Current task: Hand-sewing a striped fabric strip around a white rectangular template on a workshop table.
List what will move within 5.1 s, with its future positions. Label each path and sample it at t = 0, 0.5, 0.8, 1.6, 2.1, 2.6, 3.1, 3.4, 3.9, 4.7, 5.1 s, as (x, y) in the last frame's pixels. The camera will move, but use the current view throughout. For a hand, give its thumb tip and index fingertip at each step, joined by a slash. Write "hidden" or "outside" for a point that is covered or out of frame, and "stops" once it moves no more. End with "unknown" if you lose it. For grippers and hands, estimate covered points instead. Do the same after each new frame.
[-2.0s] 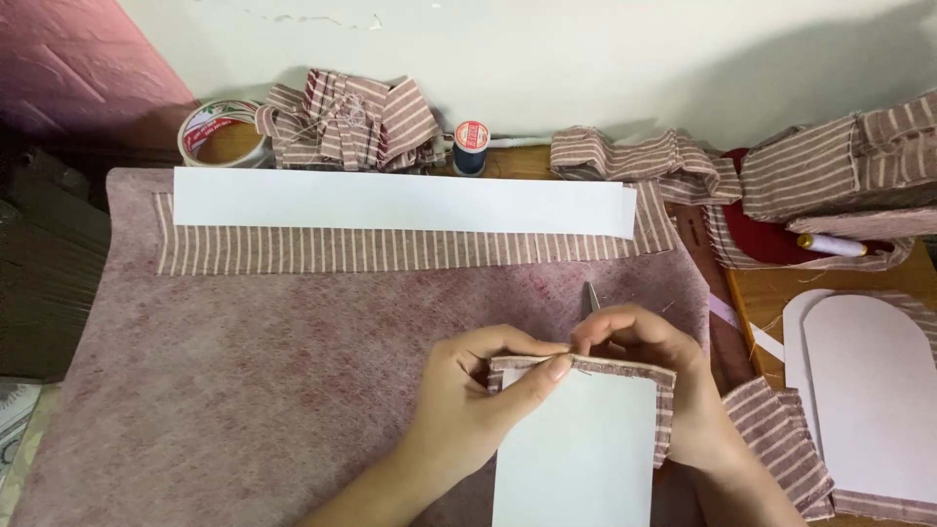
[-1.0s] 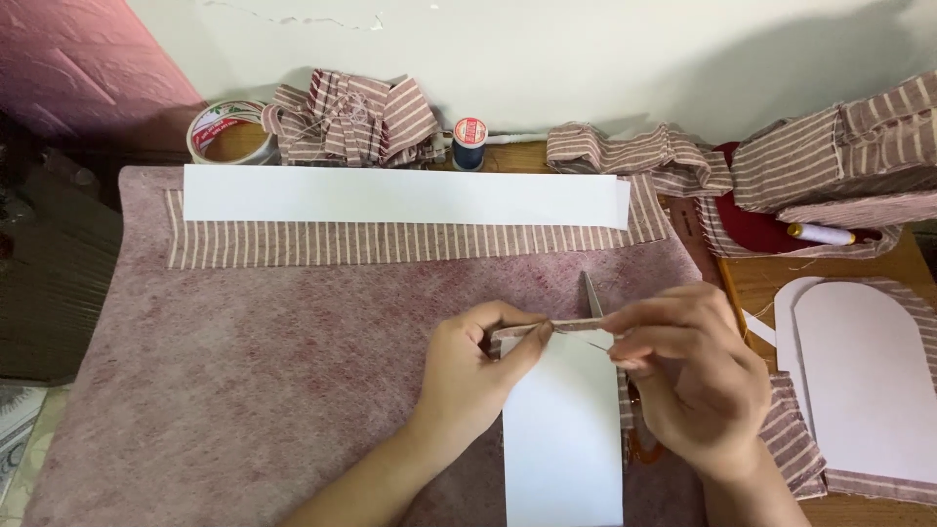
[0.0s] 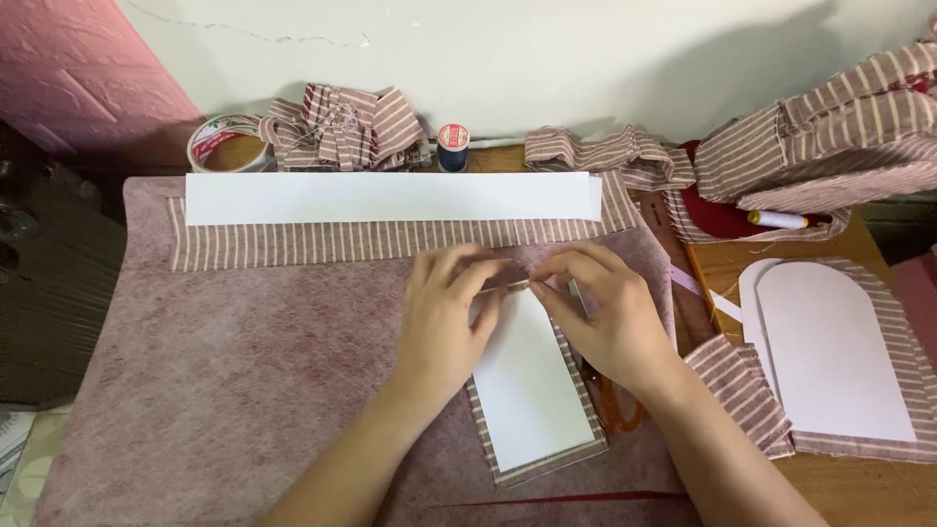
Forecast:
orange-handled scissors: (591, 340) (591, 340) (600, 354) (526, 365) (520, 334) (520, 330) (592, 339) (619, 332) (602, 322) stops
sewing needle with thread: (509, 285) (496, 274) (475, 267) (475, 259) (481, 266) (482, 265) (440, 232) (440, 256) (434, 259) (516, 282) (499, 289)
left hand: (500, 295)/(500, 269) (495, 283)/(497, 272) (477, 268)/(475, 259) (481, 269)/(477, 268) (493, 275)/(490, 273) (496, 275)/(489, 275) (448, 252)/(450, 252) (446, 263)/(444, 271) (439, 271)/(429, 274) (503, 307)/(500, 294) (507, 296)/(505, 289)
right hand: (535, 289)/(532, 278) (591, 376)/(614, 381) (609, 411)/(645, 419) (570, 385)/(538, 465) (562, 348)/(535, 424) (563, 345)/(542, 419) (595, 382)/(597, 393) (617, 382)/(663, 369) (597, 331)/(601, 313) (528, 317)/(529, 300) (533, 296)/(531, 283)

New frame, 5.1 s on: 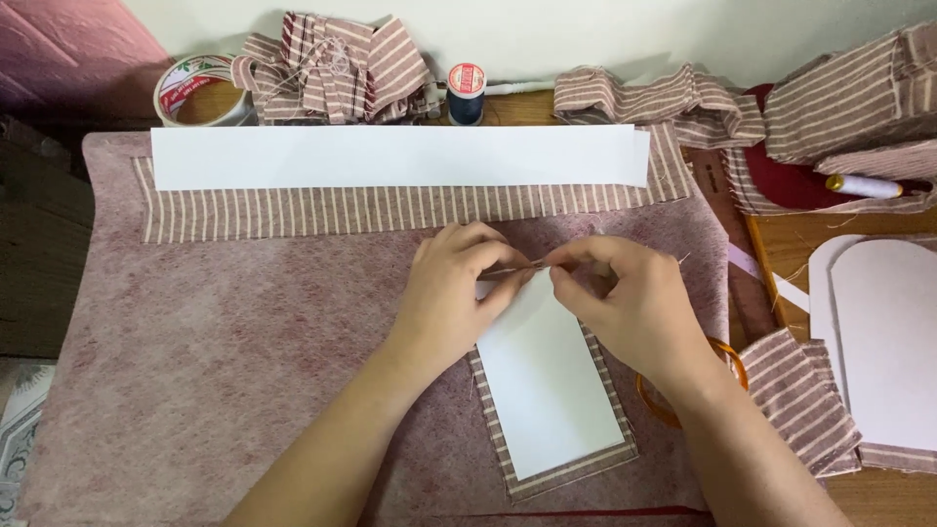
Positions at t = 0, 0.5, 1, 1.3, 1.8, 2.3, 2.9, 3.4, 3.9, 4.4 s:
left hand: (525, 278)/(523, 269) (528, 275)/(527, 266) (528, 285)/(530, 266) (522, 276)/(525, 270) (513, 249)/(512, 243) (531, 277)/(534, 273) (527, 264)/(528, 255) (517, 253)/(513, 222) (519, 255)/(517, 240) (527, 265)/(525, 254)
right hand: (556, 279)/(554, 263) (553, 280)/(550, 268) (553, 280)/(549, 271) (553, 277)/(549, 267) (566, 262)/(563, 254) (554, 254)/(547, 246) (554, 266)/(554, 261) (561, 252)/(563, 254) stops

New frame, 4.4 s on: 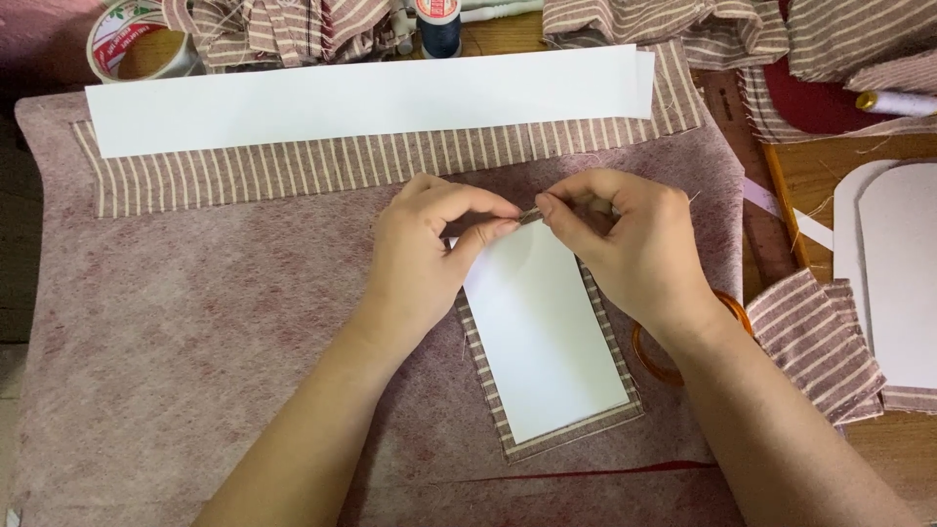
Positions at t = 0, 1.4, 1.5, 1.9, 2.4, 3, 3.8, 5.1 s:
left hand: (514, 221)/(512, 208) (495, 205)/(491, 197) (491, 203)/(486, 193) (503, 210)/(497, 196) (527, 243)/(511, 190) (516, 238)/(506, 221) (512, 233)/(506, 220) (495, 204)/(493, 198)
right hand: (552, 206)/(551, 204) (546, 211)/(544, 206) (547, 208)/(545, 205) (544, 205)/(542, 199) (518, 212)/(522, 203) (519, 228)/(517, 216) (548, 198)/(552, 192) (543, 204)/(548, 198)

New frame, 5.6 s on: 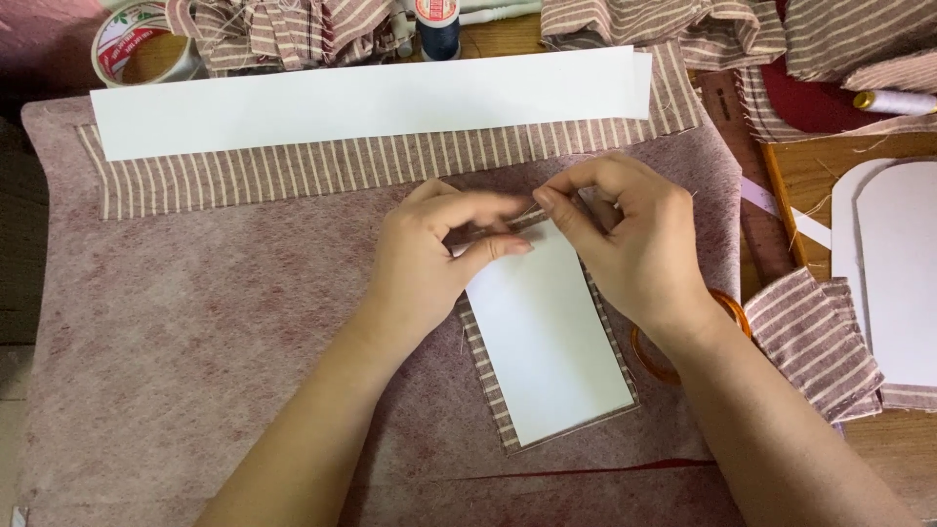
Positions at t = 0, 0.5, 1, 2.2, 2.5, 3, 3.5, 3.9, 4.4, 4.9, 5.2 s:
left hand: (524, 251)/(516, 206) (520, 239)/(514, 224) (527, 220)/(519, 207) (514, 203)/(510, 209) (512, 207)/(505, 218) (510, 204)/(503, 218) (505, 203)/(492, 213) (510, 202)/(497, 213) stops
right hand: (541, 198)/(550, 197) (539, 222)/(520, 172) (515, 234)/(513, 165) (539, 220)/(536, 144) (537, 221)/(532, 150) (530, 220)/(543, 140) (546, 224)/(546, 146) (526, 236)/(531, 152) (530, 233)/(529, 151) (530, 240)/(531, 146) (534, 231)/(537, 136)

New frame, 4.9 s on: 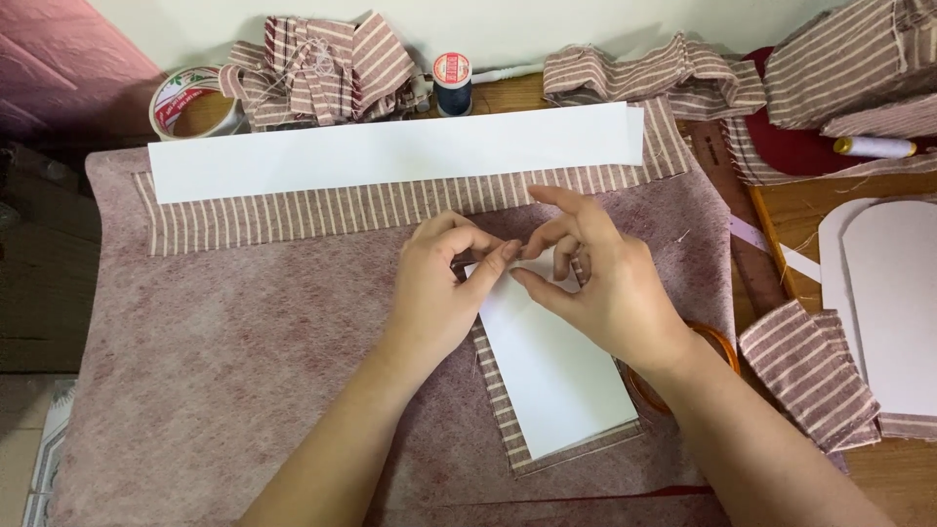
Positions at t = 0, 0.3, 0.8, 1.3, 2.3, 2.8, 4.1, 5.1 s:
orange-handled scissors: (643, 300) (643, 300) (643, 300) (643, 300) (643, 300) (643, 300) (647, 323) (554, 344)
left hand: (514, 248)/(506, 254) (513, 249)/(508, 254) (516, 249)/(508, 257) (498, 242)/(488, 246) (486, 245)/(476, 250) (484, 239)/(476, 246) (498, 255)/(496, 235) (498, 250)/(499, 231)
right hand: (533, 277)/(533, 194) (537, 269)/(538, 186) (533, 272)/(533, 194) (537, 271)/(534, 232) (542, 275)/(538, 274) (543, 271)/(536, 268) (649, 401)/(738, 401) (613, 409)/(561, 437)

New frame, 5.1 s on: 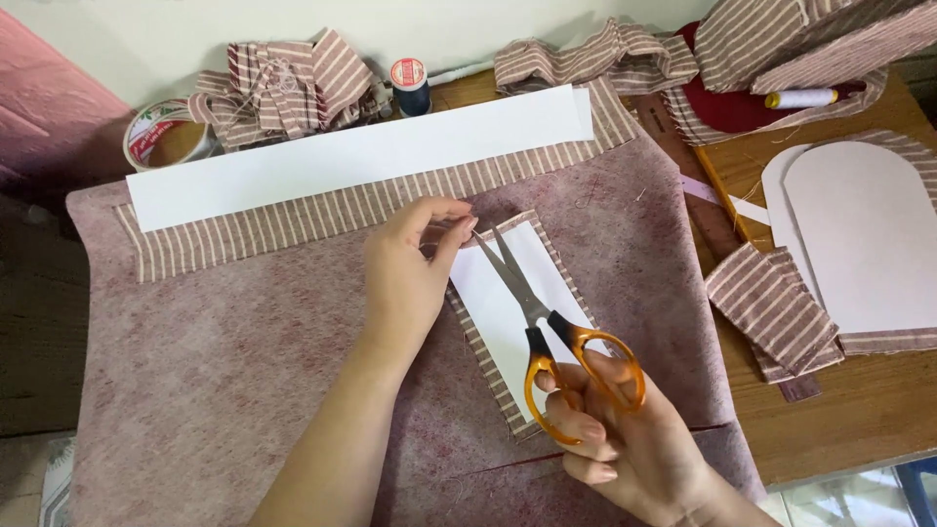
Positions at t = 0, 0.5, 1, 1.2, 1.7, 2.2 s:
orange-handled scissors: (536, 312) (526, 309) (523, 310) (522, 310) (614, 339) (640, 325)
left hand: (470, 228)/(469, 210) (474, 227)/(471, 212) (473, 227)/(471, 213) (472, 228)/(469, 215) (420, 206)/(407, 187) (501, 509)/(500, 517)
right hand: (593, 355)/(549, 390) (574, 350)/(540, 382) (566, 355)/(540, 381) (565, 355)/(540, 381) (636, 399)/(641, 383) (670, 400)/(682, 351)

